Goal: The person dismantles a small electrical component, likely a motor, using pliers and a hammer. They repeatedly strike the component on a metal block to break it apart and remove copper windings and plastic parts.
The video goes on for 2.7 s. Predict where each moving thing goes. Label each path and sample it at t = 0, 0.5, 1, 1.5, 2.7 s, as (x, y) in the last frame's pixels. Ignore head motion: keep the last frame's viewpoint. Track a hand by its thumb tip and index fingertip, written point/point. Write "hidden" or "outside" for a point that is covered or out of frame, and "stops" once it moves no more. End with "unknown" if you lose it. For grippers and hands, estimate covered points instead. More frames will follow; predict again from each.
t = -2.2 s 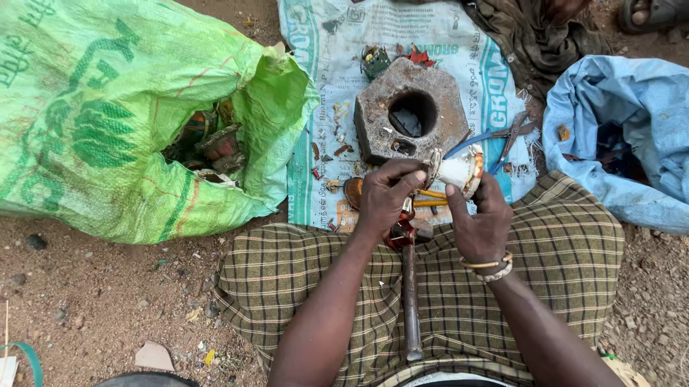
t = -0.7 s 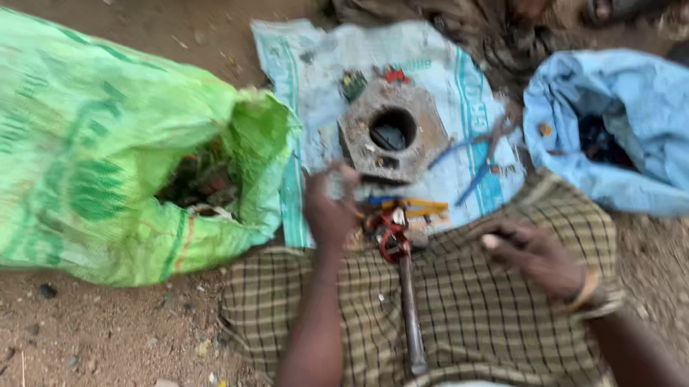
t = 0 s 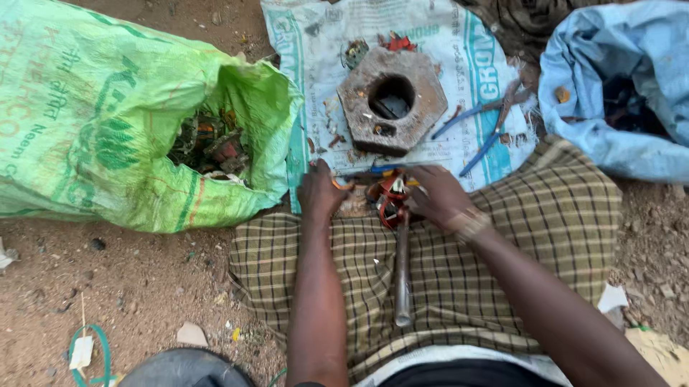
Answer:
red plastic component frame: (391, 201) (433, 170) (427, 173) (396, 175) (384, 188)
left hand: (352, 193)/(326, 166) (381, 210)/(375, 196) (360, 179)/(360, 169) (358, 173)/(360, 167) (384, 200)/(371, 174)
right hand: (409, 194)/(406, 169) (429, 164)/(424, 155) (442, 164)/(425, 153) (421, 173)/(402, 157) (395, 185)/(393, 197)

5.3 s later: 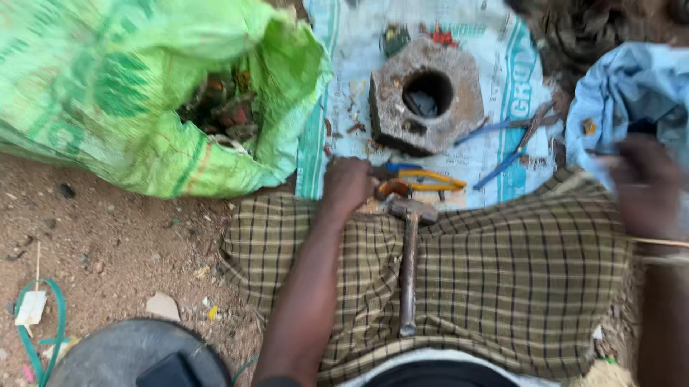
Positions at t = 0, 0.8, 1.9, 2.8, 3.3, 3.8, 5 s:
curved copper-wound core piece: (393, 189) (499, 172) (464, 157) (489, 91) (484, 66) (496, 128) (425, 137)
left hand: (361, 178)/(370, 177) (375, 198)/(376, 199) (375, 140)/(368, 140) (386, 138)/(378, 140) (386, 144)/(377, 145) (378, 134)/(371, 134) (437, 148)/(424, 121)

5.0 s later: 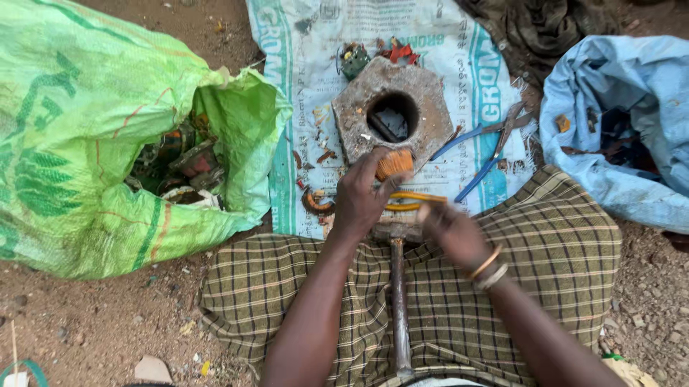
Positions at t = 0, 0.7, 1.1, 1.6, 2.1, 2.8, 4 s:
metal-handled hammer: (398, 290) (397, 264) (425, 259) (407, 167) (416, 173) (400, 176) (392, 158)
curved copper-wound core piece: (394, 163) (374, 151) (362, 151) (362, 155) (364, 145) (371, 152) (380, 142)
left hand: (406, 178)/(391, 149) (380, 167)/(362, 140) (367, 171)/(345, 148) (371, 172)/(346, 146) (368, 165)/(343, 142) (368, 167)/(350, 141) (370, 166)/(351, 137)
right hand: (417, 212)/(419, 203) (400, 241)/(403, 234) (415, 258)/(427, 224) (397, 190)/(408, 146) (413, 201)/(431, 152) (399, 187)/(409, 142) (392, 180)/(402, 133)

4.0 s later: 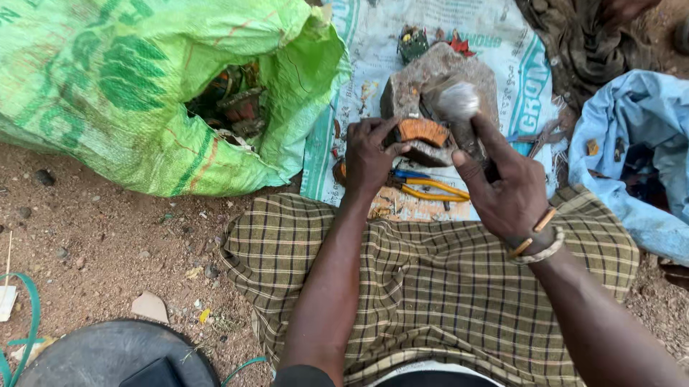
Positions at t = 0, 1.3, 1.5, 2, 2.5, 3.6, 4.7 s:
metal-handled hammer: (465, 134) (432, 262) (427, 265) stops
curved copper-wound core piece: (422, 131) (421, 139) (418, 148) (419, 166) (460, 163) (459, 178) (432, 199)
left hand: (407, 153)/(395, 122) (404, 145)/(398, 127) (408, 147)/(409, 127) (406, 146)/(407, 143) (383, 150)/(380, 154) (441, 146)/(436, 138) (425, 185)/(416, 182)
right hand: (447, 161)/(464, 119) (427, 227)/(425, 219) (431, 201)/(443, 168) (415, 176)/(425, 167) (455, 163)/(451, 157) (464, 175)/(448, 176) (431, 207)/(424, 200)

